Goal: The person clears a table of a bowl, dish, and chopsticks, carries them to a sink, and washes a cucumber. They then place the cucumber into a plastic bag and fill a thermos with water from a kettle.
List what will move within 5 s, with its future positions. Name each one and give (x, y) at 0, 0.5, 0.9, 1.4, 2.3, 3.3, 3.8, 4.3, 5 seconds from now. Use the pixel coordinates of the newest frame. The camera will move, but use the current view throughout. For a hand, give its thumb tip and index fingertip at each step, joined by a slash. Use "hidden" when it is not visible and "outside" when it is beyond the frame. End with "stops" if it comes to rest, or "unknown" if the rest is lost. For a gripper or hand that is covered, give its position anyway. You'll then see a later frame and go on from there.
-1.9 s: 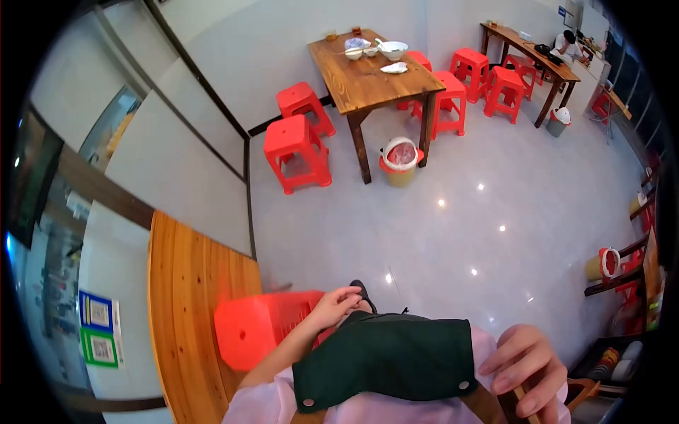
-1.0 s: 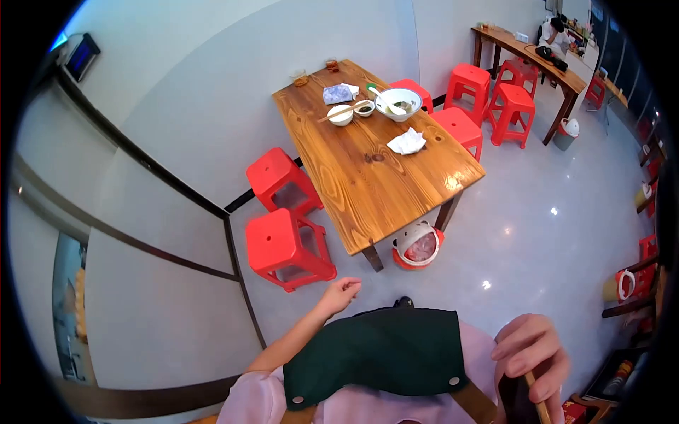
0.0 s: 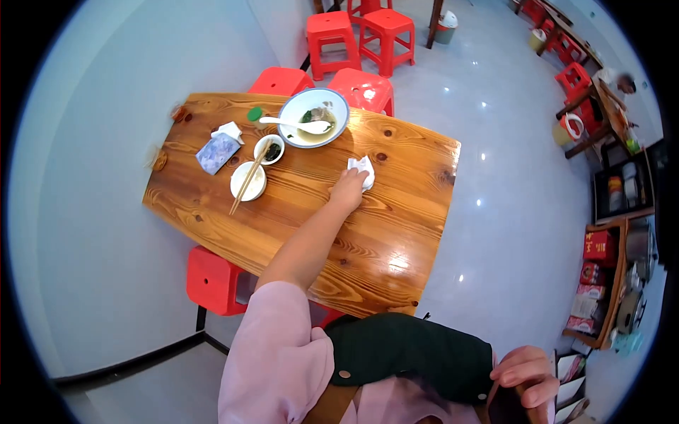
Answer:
crumpled white napkin: (363, 171) (469, 284) (424, 237) hidden hidden hidden hidden hidden hidden
small white rice bowl: (248, 181) (248, 181) (248, 181) (248, 181) (264, 189) (288, 207) stops
small white sauce dish: (269, 149) (269, 149) (269, 149) (269, 149) (269, 149) (270, 150) (255, 150) (292, 124) (307, 119)
pair of wooden chopsticks: (250, 177) (250, 177) (250, 177) (250, 177) (258, 185) (290, 209) stops
black smartphone: (509, 404) (560, 388) (560, 352) (564, 360) outside outside outside outside outside
left hand: (362, 188)/(367, 175) (468, 291)/(468, 281) (428, 242)/(421, 243) (423, 214)/(424, 210) (272, 208)/(270, 208) (262, 158)/(265, 159) (242, 158)/(244, 159) (279, 127)/(275, 127) (295, 121)/(292, 116)
right hand: outside/(519, 407) (569, 403)/(572, 381) (570, 361)/(570, 344) (579, 390)/(591, 364) outside outside outside outside outside

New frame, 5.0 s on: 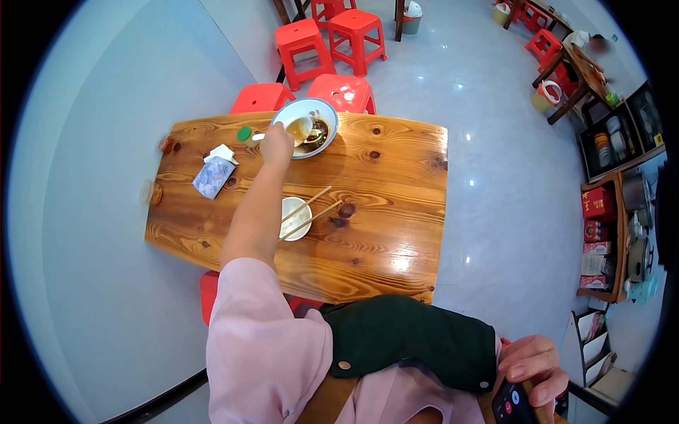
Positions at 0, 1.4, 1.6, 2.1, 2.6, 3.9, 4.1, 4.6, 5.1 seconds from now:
small white rice bowl: (294, 218) (296, 216) (295, 219) (290, 221) (290, 221) (290, 221) (290, 221) (293, 221) (327, 223)
small white sauce dish: (298, 130) (263, 199) (263, 199) (263, 199) (263, 199) (255, 204) (284, 221) (287, 220) (321, 223)
pair of wooden chopsticks: (306, 214) (306, 214) (306, 214) (293, 188) (334, 217) (231, 220) (260, 215) (261, 220) (245, 206)
black smartphone: (513, 401) (491, 412) (499, 419) (482, 415) (510, 401) outside outside outside (396, 408)
left hand: (288, 135)/(283, 131) (301, 222)/(299, 210) (295, 216)/(289, 201) (291, 186)/(293, 181) (335, 216)/(333, 209) (245, 209)/(247, 210) (271, 225)/(268, 222) (274, 223)/(270, 218) (259, 196)/(259, 199)
right hand: outside/(531, 399) outside/(512, 408) outside/(515, 422) outside/(500, 412) outside/(520, 419) outside outside outside outside/(409, 411)

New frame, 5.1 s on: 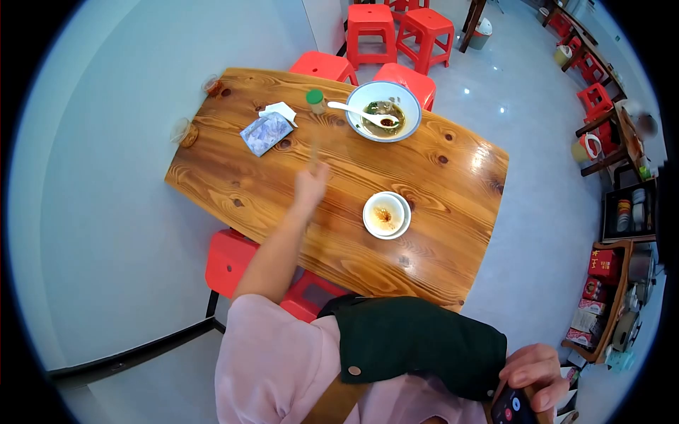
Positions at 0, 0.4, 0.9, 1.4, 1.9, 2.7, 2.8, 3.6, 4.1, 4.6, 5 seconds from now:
folded white napkin: (280, 110) (280, 110) (274, 109) (336, 159) (358, 172) (494, 175) (504, 210) (444, 234) hidden hidden hidden
pair of wooden chopsticks: (314, 175) (293, 127) (292, 124) (317, 176) (352, 176) (489, 182) (484, 190) (452, 238) (516, 250) (361, 232) (363, 230)
black smartphone: (513, 406) (493, 356) (501, 333) (514, 332) (524, 359) (564, 379) (573, 376) (574, 312) (601, 341) (591, 372) (574, 391)
left hand: (323, 167)/(320, 170) (295, 119)/(297, 114) (295, 114)/(297, 111) (333, 173)/(327, 176) (349, 182)/(353, 174) (484, 180)/(482, 180) (494, 222)/(494, 222) (451, 241)/(447, 238) (523, 259)/(520, 252) (377, 221)/(369, 222) (375, 216)/(373, 211)
right hand: outside/(535, 403) (522, 412)/(527, 351) (533, 384)/(528, 328) (553, 378)/(542, 320) (555, 410)/(551, 349) (572, 416)/(591, 393) (584, 408)/(602, 384) (583, 318)/(580, 307) (610, 350)/(618, 339) (600, 386)/(607, 373) (582, 414)/(598, 406)

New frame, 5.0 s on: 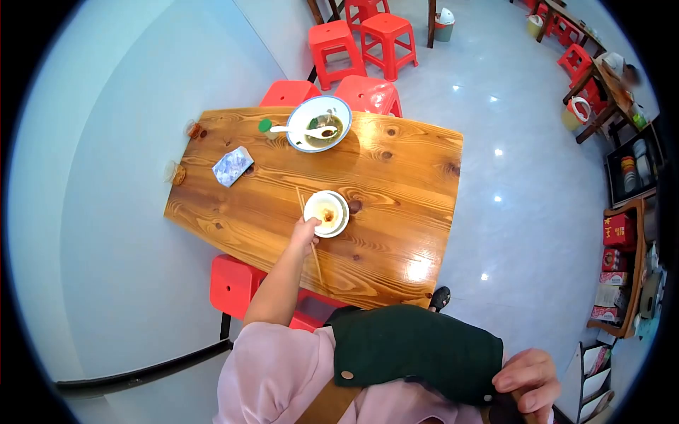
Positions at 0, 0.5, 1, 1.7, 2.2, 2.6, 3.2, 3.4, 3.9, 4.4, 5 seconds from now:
small white rice bowl: (330, 214) (313, 135) (317, 131) (358, 167) (547, 224) (621, 263) (632, 345) hidden hidden hidden hidden
small white sauce dish: (324, 213) (305, 135) (312, 131) (346, 165) (540, 216) (619, 257) (633, 341) hidden hidden hidden hidden
large blue-rimmed soup bowl: (319, 124) (323, 124) (322, 122) (363, 154) (544, 209) (616, 261) (626, 348) (614, 382) hidden hidden hidden
white soup spoon: (306, 131) (281, 129) (281, 131) (316, 143) (542, 182) (631, 234) hidden hidden hidden hidden hidden
pair of wooden chopsticks: (310, 233) (305, 172) (310, 162) (333, 202) (526, 242) (620, 255) (638, 335) hidden hidden hidden hidden
black smartphone: (505, 409) outside outside hidden hidden hidden hidden hidden hidden hidden outside
left hand: (318, 219)/(318, 216) (301, 142)/(303, 143) (309, 138)/(311, 136) (344, 170)/(345, 169) (546, 223)/(541, 221) (626, 258)/(622, 257) unknown

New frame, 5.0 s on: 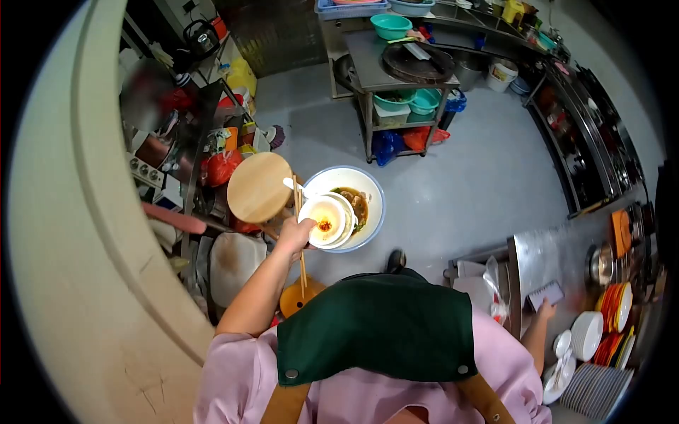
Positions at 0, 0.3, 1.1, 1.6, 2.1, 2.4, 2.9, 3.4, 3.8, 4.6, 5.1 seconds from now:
small white rice bowl: (330, 220) (324, 144) (272, 55) (237, 51) (225, 73) (226, 88) (224, 104) (214, 97) (211, 95) (233, 90) (272, 78)
small white sauce dish: (323, 222) (319, 145) (268, 56) (235, 53) (224, 75) (225, 90) (225, 104) (215, 97) (212, 95) (234, 91) (274, 77)
large blue-rimmed soup bowl: (344, 208) (336, 133) (278, 49) (238, 47) (220, 74) (222, 90) (220, 106) (211, 97) (209, 95) (228, 91) (266, 81)
white soup spoon: (296, 187) (295, 119) (254, 49) (220, 48) (217, 55) (216, 73) (219, 84) (212, 86) (213, 88) (220, 69) (261, 68)
pair of wooden chopsticks: (300, 235) (300, 153) (255, 61) (226, 60) (225, 80) (224, 95) (223, 110) (212, 103) (210, 100) (249, 87) (285, 77)
black smartphone: (545, 296) (518, 165) stops
left hand: (314, 222)/(316, 222) (311, 142)/(311, 147) (262, 55)/(265, 59) (229, 54)/(232, 58) (220, 77)/(223, 81) (223, 92)/(225, 96) (222, 107)/(219, 110) (210, 100)/(206, 104) (208, 98)/(205, 101) (233, 94)/(235, 97) (275, 77)/(279, 78)
right hand: (544, 298)/(553, 296) (544, 204)/(550, 199) (262, 46)/(259, 48) (223, 48)/(221, 51) (218, 55)/(217, 57) (217, 72)/(216, 73) (220, 82)/(220, 83) (219, 83)/(216, 84) (218, 85)/(216, 86) (219, 64)/(220, 66) (255, 66)/(257, 69)

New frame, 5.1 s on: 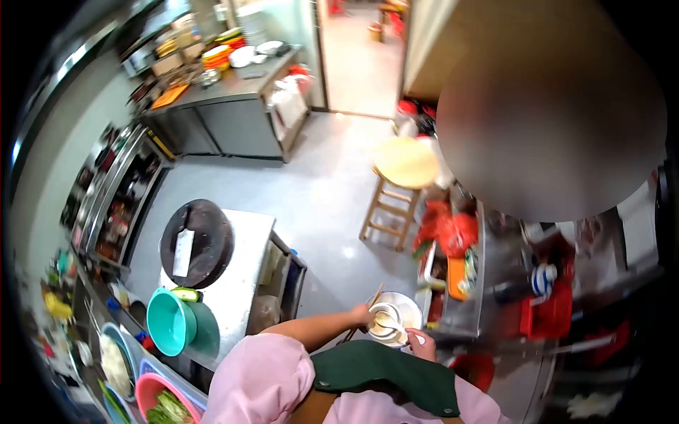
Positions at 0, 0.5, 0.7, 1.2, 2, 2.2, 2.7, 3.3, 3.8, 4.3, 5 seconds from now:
small white rice bowl: (385, 321) (328, 195) (305, 160) (235, 143) (138, 188) (125, 216) (90, 269) (104, 342) (121, 341) (124, 344) (139, 353)
small white sauce dish: (381, 322) (325, 199) (304, 162) (234, 145) (138, 190) (126, 217) (91, 269) (105, 343) (122, 341) (125, 344) (139, 353)
large blue-rimmed soup bowl: (396, 318) (336, 186) (310, 151) (236, 136) (135, 185) (122, 214) (87, 268) (103, 344) (120, 344) (122, 345) (138, 353)
white soup spoon: (401, 330) (333, 186) (313, 141) (234, 109) (125, 155) (104, 179) (70, 233) (65, 293) (69, 300) (73, 302) (76, 309)
pair of wooden chopsticks: (363, 314) (311, 212) (293, 175) (229, 157) (143, 197) (132, 221) (96, 272) (108, 341) (125, 349) (127, 354) (141, 363)
left hand: (379, 316)/(374, 321) (318, 199)/(320, 203) (297, 164)/(299, 168) (231, 147)/(233, 149) (138, 192)/(140, 194) (127, 218)/(129, 220) (92, 270)/(94, 272) (105, 343)/(109, 344) (120, 343)/(127, 346) (124, 347)/(130, 349) (138, 356)/(143, 361)
right hand: (411, 335)/(408, 332) (348, 192)/(345, 188) (326, 142)/(323, 140) (245, 100)/(243, 103) (130, 142)/(129, 145) (107, 166)/(107, 170) (72, 219)/(72, 222) (63, 281)/(63, 284) (65, 288)/(67, 291) (68, 290)/(69, 293) (70, 297)/(72, 300)

